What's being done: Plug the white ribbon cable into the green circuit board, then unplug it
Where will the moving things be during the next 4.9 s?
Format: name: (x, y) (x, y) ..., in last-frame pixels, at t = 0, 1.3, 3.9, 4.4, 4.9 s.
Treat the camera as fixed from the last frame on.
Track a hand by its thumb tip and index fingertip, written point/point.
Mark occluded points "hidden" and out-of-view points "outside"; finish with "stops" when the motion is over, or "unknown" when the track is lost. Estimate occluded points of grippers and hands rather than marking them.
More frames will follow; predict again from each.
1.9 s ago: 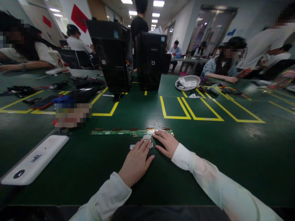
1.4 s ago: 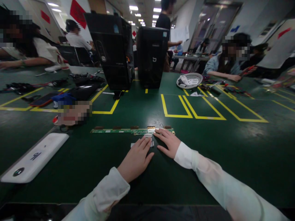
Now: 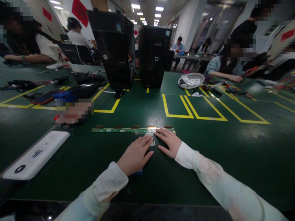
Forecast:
white ribbon cable: (151, 142) (139, 152) (235, 147) (170, 135) (128, 164)
long green circuit board: (134, 130) (134, 128) (243, 129) stops
left hand: (153, 152)/(155, 140) (117, 154)/(116, 142) (117, 153)/(117, 142) (117, 153)/(117, 142) (109, 150)/(111, 142)
right hand: (159, 147)/(154, 133) (150, 150)/(146, 138) (243, 156)/(235, 148) (179, 138)/(179, 129) (145, 165)/(138, 151)

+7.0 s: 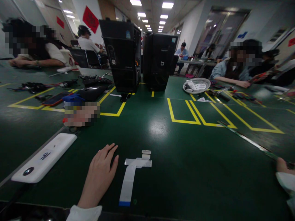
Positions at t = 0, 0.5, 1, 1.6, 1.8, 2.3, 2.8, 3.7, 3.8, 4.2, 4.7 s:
white ribbon cable: (131, 172) (131, 172) (131, 172) (131, 172) (131, 172) (131, 172) (131, 172) (146, 153) (148, 151) (149, 147) (150, 147)
long green circuit board: hidden hidden hidden (152, 134) (144, 133) stops
left hand: (118, 157)/(116, 146) (118, 157)/(116, 146) (118, 156)/(117, 146) (118, 156)/(117, 146) (118, 156)/(116, 146) (118, 157)/(116, 146) (118, 156)/(116, 146) (159, 164)/(161, 151) (161, 161)/(162, 148) (162, 158)/(162, 144) (162, 156)/(162, 144)

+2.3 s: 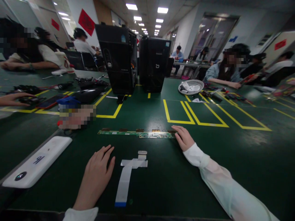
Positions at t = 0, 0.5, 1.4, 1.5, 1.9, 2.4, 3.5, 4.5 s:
white ribbon cable: (127, 173) (127, 173) (143, 154) (144, 152) (145, 148) (146, 147) (145, 154) (142, 155)
left hand: (114, 158)/(112, 148) (114, 158)/(113, 148) (155, 164)/(157, 151) (157, 161)/(158, 148) (158, 157)/(158, 145) (158, 156)/(158, 144) (152, 149)/(151, 138) (115, 158)/(112, 147)
right hand: (176, 134)/(170, 127) (165, 144)/(160, 137) (163, 147)/(159, 137) (163, 147)/(159, 137) (163, 147)/(159, 137) (162, 149)/(159, 137) (163, 149)/(160, 137) (156, 151)/(152, 140)

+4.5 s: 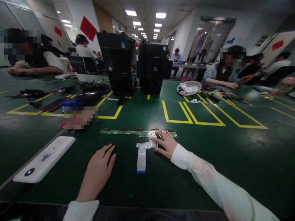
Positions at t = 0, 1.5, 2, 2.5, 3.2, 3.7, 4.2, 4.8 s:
white ribbon cable: (142, 153) (234, 169) (241, 158) (232, 141) (231, 144) (186, 143) (135, 161) (128, 170)
long green circuit board: (138, 133) (229, 146) (245, 145) (247, 141) stops
right hand: (155, 149)/(151, 139) (255, 178)/(246, 165) (266, 185)/(257, 177) (243, 151)/(253, 151) (239, 149)/(248, 149) (197, 146)/(193, 138) (148, 162)/(145, 149) (144, 173)/(139, 157)

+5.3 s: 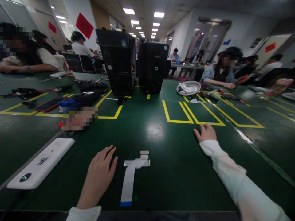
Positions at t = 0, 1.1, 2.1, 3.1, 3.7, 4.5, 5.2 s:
white ribbon cable: (130, 172) (130, 172) (130, 172) (130, 172) (130, 172) (142, 162) (145, 156)
long green circuit board: (249, 142) (231, 146) (194, 135) (148, 133) (145, 134) (141, 138) (139, 138)
left hand: (117, 158)/(115, 148) (118, 158)/(115, 148) (117, 158)/(114, 148) (117, 158)/(115, 148) (118, 158)/(115, 148) (143, 170)/(149, 159) (157, 164)/(158, 150)
right hand: (195, 130)/(201, 125) (235, 153)/(238, 149) (215, 143)/(216, 138) (167, 143)/(164, 137) (167, 147)/(162, 139) (166, 154)/(161, 142) (165, 155)/(160, 143)

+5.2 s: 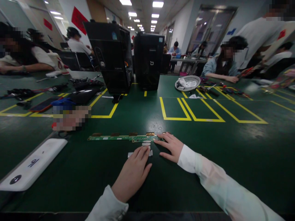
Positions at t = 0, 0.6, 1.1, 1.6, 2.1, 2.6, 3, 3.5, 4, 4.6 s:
white ribbon cable: (138, 155) (138, 153) (138, 154) (138, 153) (139, 153) (140, 153) (135, 160) (135, 160) (136, 161) (199, 166)
long green circuit board: (129, 138) (131, 138) (130, 138) (130, 138) (131, 137) (131, 137) (131, 137) (132, 137) (134, 137) (192, 141)
left hand: (150, 163)/(152, 149) (150, 161)/(153, 148) (151, 163)/(152, 149) (151, 162)/(153, 148) (150, 161)/(152, 148) (148, 157)/(153, 148) (126, 160)/(130, 148) (117, 160)/(117, 149) stops
right hand: (160, 154)/(155, 141) (160, 154)/(155, 141) (160, 154)/(154, 141) (160, 154)/(155, 141) (160, 155)/(155, 141) (160, 155)/(154, 141) (160, 155)/(155, 141) (153, 160)/(147, 146) (154, 158)/(149, 146) (219, 170)/(210, 155)

